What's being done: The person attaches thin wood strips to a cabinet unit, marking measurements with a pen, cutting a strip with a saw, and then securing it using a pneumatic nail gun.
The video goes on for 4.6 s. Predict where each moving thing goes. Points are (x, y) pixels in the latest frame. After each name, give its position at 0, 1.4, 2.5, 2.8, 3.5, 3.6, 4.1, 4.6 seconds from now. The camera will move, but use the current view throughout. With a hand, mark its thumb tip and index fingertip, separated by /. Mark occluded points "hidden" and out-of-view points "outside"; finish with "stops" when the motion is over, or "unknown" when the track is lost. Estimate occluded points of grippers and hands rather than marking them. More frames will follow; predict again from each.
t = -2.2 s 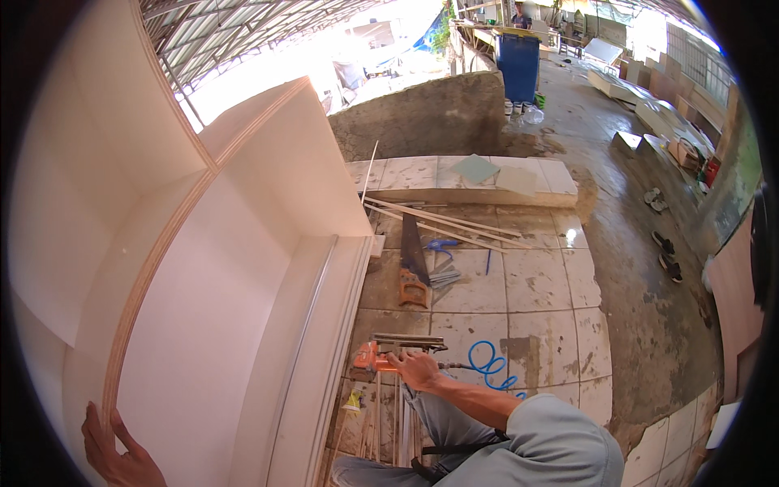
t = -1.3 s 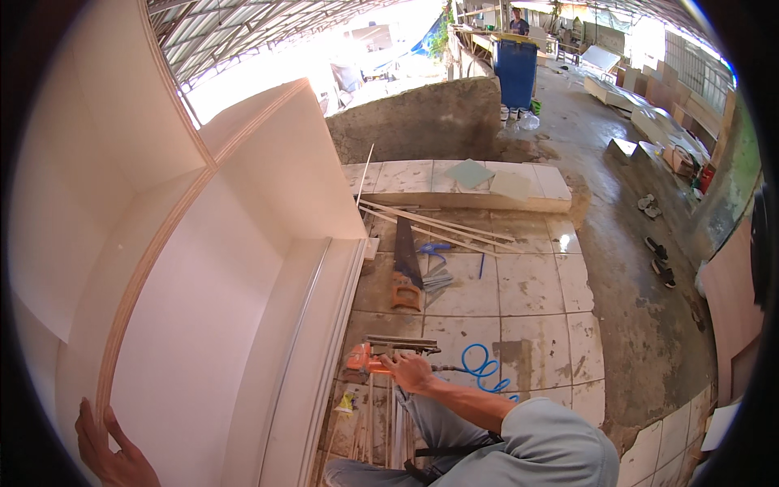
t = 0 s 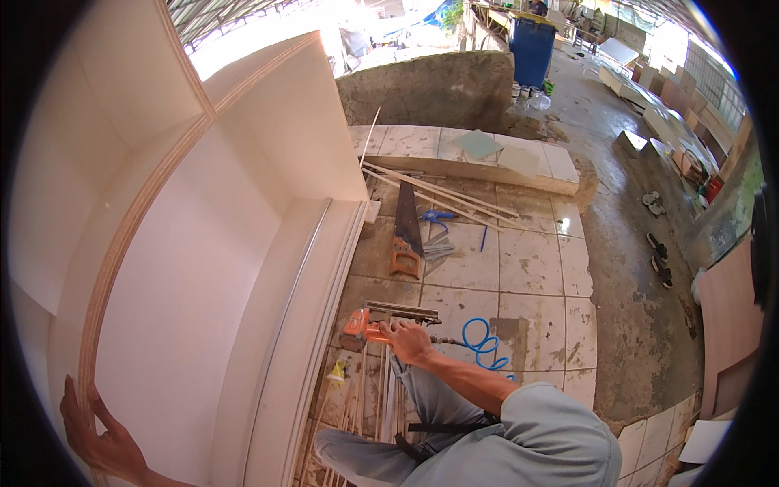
orange pneumatic nail gun: (377, 326) (390, 321) (390, 321) (390, 320) (388, 321) (388, 322) (400, 310) (472, 331)
right hand: (391, 340)/(383, 324) (401, 332)/(395, 317) (400, 332)/(396, 318) (401, 332)/(394, 317) (399, 332)/(397, 319) (399, 332)/(397, 319) (411, 326)/(412, 317) (476, 339)/(479, 334)

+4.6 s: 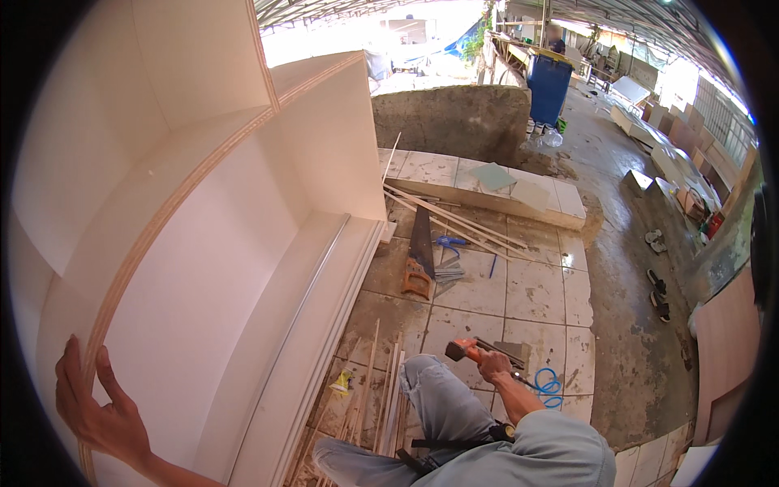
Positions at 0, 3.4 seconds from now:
orange pneumatic nail gun: (476, 353) (479, 377)
right hand: (479, 361)/(483, 356) (475, 395)/(480, 386)

